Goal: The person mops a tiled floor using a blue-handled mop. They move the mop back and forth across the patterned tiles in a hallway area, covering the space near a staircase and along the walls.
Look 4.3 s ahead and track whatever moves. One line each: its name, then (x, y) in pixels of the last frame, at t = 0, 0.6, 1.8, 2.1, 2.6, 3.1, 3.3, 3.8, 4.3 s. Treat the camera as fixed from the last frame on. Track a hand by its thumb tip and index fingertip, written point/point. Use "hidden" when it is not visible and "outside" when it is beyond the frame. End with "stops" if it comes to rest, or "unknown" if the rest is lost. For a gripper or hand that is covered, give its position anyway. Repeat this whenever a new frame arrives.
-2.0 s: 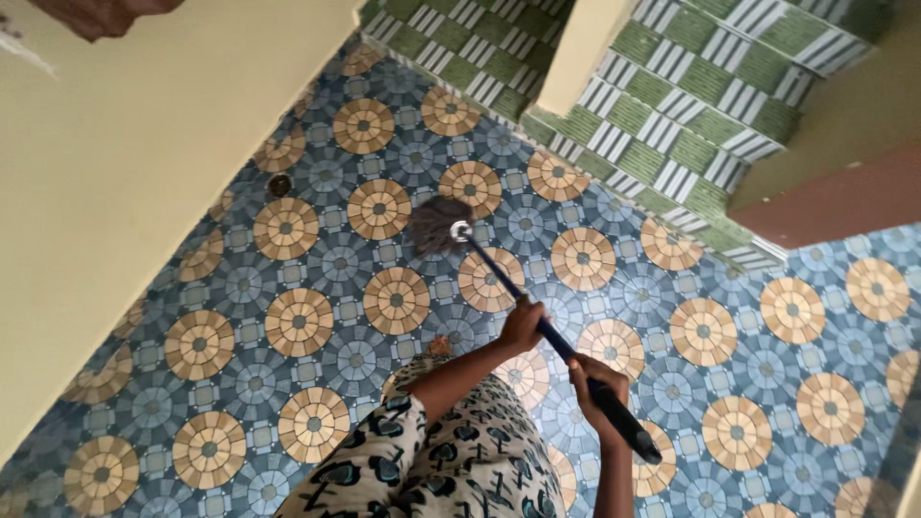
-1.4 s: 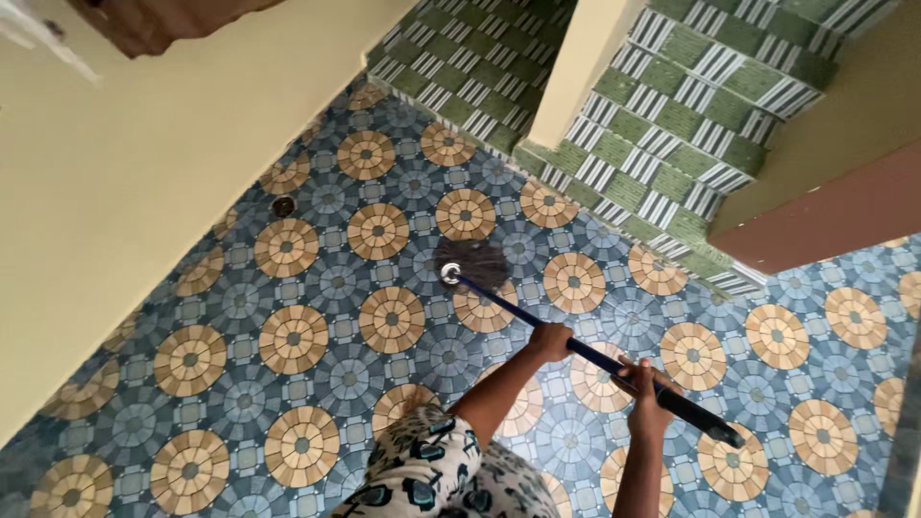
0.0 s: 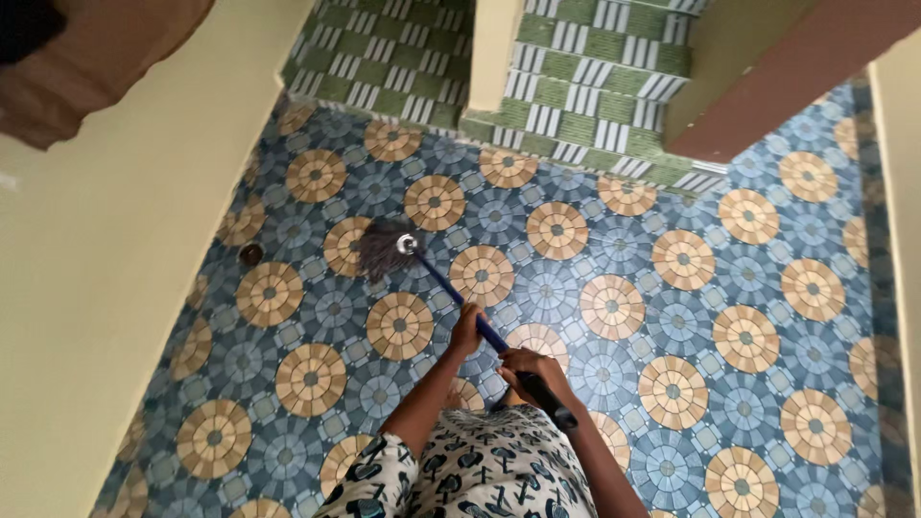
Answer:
blue-handled string mop: (452, 292) (516, 268) (499, 307) (542, 305) (473, 326) (393, 340) (414, 342) (582, 316) (673, 375)
left hand: (493, 315)/(485, 309) (561, 288)/(557, 287) (542, 309)/(533, 313) (588, 317)/(575, 321) (523, 322)/(515, 324) (422, 327)/(414, 327) (450, 327)/(443, 326) (611, 340)/(611, 330) (683, 420)/(679, 409)
right hand: (497, 369)/(507, 374) (603, 284)/(596, 308) (562, 324)/(559, 337) (610, 320)/(602, 333) (549, 308)/(541, 319) (422, 359)/(436, 366) (464, 353)/(477, 364) (621, 376)/(616, 385) (692, 429)/(679, 435)

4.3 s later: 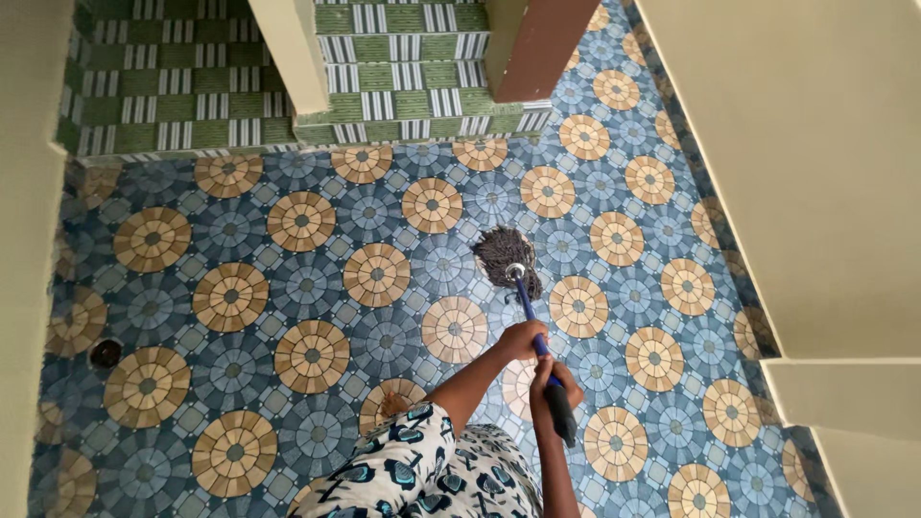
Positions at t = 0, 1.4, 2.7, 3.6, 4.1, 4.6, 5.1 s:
blue-handled string mop: (528, 311) (237, 425) (534, 316) (313, 358) (341, 352) (468, 311) (466, 324)
left hand: (553, 345)/(548, 337) (279, 389)/(276, 395) (544, 356)/(537, 351) (366, 359)/(356, 362) (391, 347)/(385, 347) (501, 340)/(494, 336) (520, 359)/(512, 350)
right hand: (548, 355)/(542, 364) (301, 411)/(315, 411) (508, 366)/(506, 371) (370, 406)/(380, 410) (398, 406)/(413, 411) (486, 371)/(487, 380) (556, 357)/(547, 372)

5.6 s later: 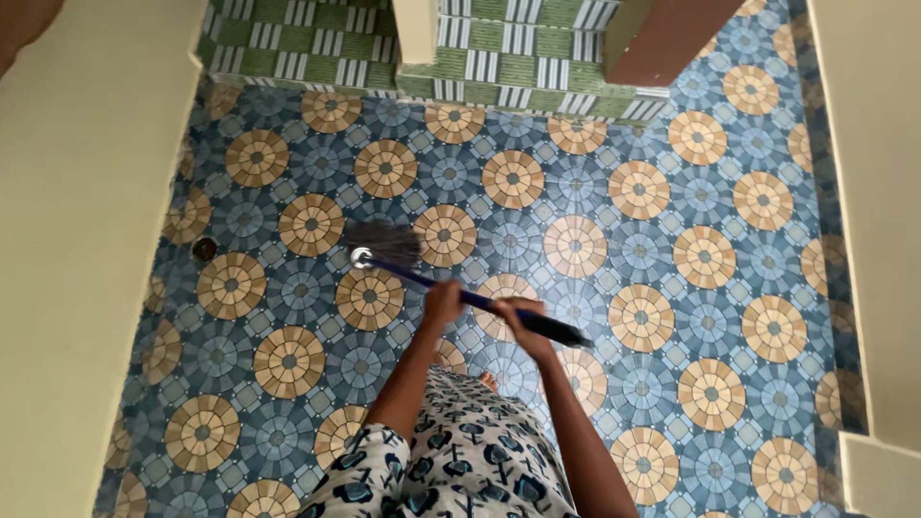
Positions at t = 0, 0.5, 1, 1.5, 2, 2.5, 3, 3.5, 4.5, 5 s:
blue-handled string mop: (417, 278) (338, 323) (536, 282) (636, 333) (565, 269) (418, 237) (353, 268) (454, 215) (467, 254) (363, 258)
left hand: (464, 298)/(459, 293) (383, 319)/(371, 317) (588, 318)/(576, 311) (656, 382)/(651, 374) (589, 310)/(592, 303) (459, 255)/(451, 239) (393, 257)/(385, 269) (490, 240)/(480, 232) (519, 275)/(512, 268) (407, 270)/(397, 265)
right hand: (499, 304)/(494, 308) (389, 387)/(401, 387) (595, 346)/(591, 357) (689, 407)/(675, 407) (608, 343)/(598, 353) (464, 287)/(473, 295) (403, 319)/(409, 316) (479, 283)/(486, 286) (560, 268)/(549, 276) (396, 273)/(404, 283)

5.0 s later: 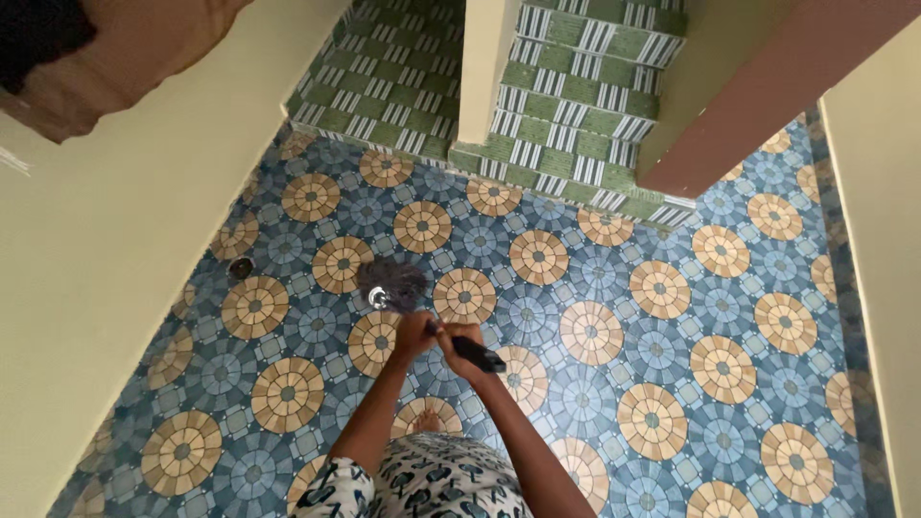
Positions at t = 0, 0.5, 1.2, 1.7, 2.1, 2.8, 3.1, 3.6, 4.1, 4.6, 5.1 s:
blue-handled string mop: (407, 312) (494, 328) (439, 357) (392, 367) (485, 382) (628, 432) (561, 397) (398, 362) (320, 388) (421, 366) (587, 428)
left hand: (445, 329)/(436, 323) (523, 354)/(520, 348) (486, 366)/(481, 368) (390, 352)/(412, 344) (527, 396)/(522, 398) (657, 486)/(643, 478) (604, 434)/(600, 423) (445, 364)/(438, 364) (374, 379)/(369, 383) (465, 376)/(461, 375) (604, 467)/(592, 461)
right hand: (439, 331)/(445, 342) (534, 339)/(526, 349) (513, 356)/(511, 374) (396, 385)/(402, 391) (564, 422)/(569, 437) (712, 511)/outside (660, 445)/(647, 471) (445, 351)/(443, 372) (373, 384)/(383, 404) (461, 426)/(466, 436) (584, 489)/(583, 505)

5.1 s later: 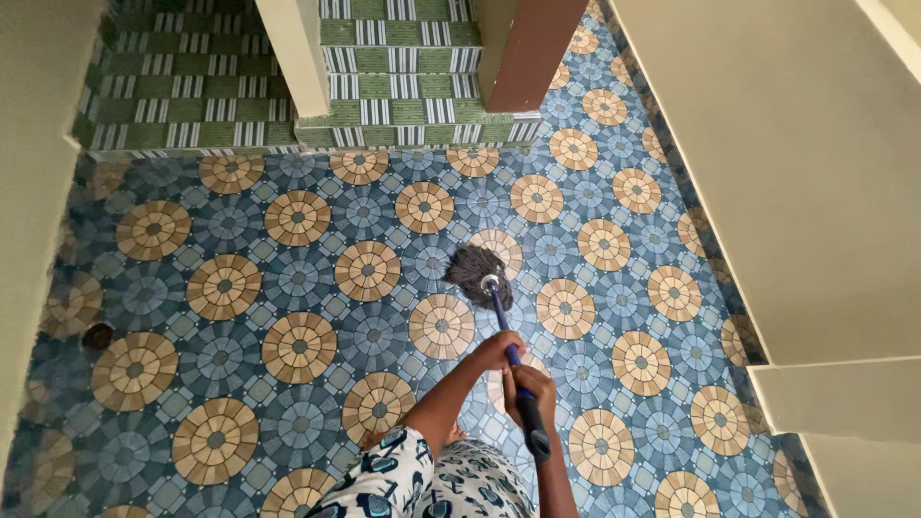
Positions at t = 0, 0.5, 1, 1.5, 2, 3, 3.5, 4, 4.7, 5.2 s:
blue-handled string mop: (504, 322) (469, 335) (256, 390) (179, 448) (385, 311) (476, 321) (268, 388) (239, 428) (429, 301) (550, 343)
left hand: (534, 351)/(523, 351) (526, 357)/(520, 347) (324, 371)/(316, 369) (243, 407)/(242, 415) (430, 321)/(423, 318) (529, 340)/(521, 333) (332, 371)/(321, 366) (276, 400)/(277, 406) (462, 322)/(455, 315) (567, 386)/(565, 381)
right hand: (508, 369)/(512, 382) (574, 347)/(563, 369) (316, 373)/(325, 390) (239, 458)/(264, 449) (424, 367)/(432, 375) (567, 335)/(559, 358) (336, 386)/(353, 394) (299, 457)/(307, 453) (442, 372)/(455, 379) (538, 406)/(541, 420)

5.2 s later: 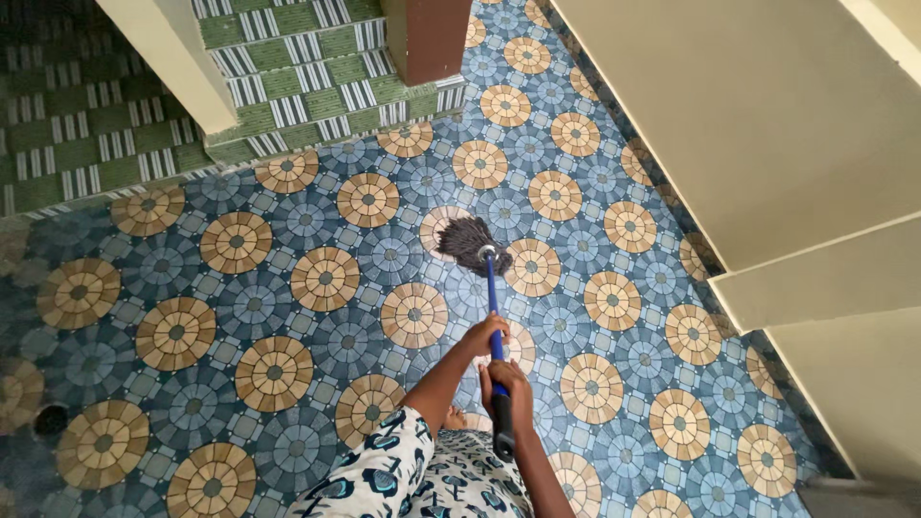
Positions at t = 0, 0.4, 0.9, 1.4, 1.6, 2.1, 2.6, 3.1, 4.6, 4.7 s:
blue-handled string mop: (492, 302) (529, 314) (423, 331) (220, 428) (189, 458) (342, 379) (485, 314) (428, 345) (417, 312) (441, 317)
left hand: (518, 341)/(515, 336) (570, 357)/(548, 355) (483, 339)/(477, 337) (280, 402)/(262, 402) (255, 432)/(244, 437) (414, 378)/(398, 387) (533, 334)/(521, 338) (486, 348)/(477, 343) (448, 336)/(438, 326) (472, 344)/(462, 335)
right hand: (483, 367)/(488, 379) (569, 361)/(566, 382) (520, 321)/(516, 346) (271, 440)/(302, 435) (239, 501)/(272, 484) (402, 421)/(425, 428) (527, 343)/(531, 363) (542, 324)/(538, 345) (405, 379)/(413, 386) (433, 373)/(437, 381)

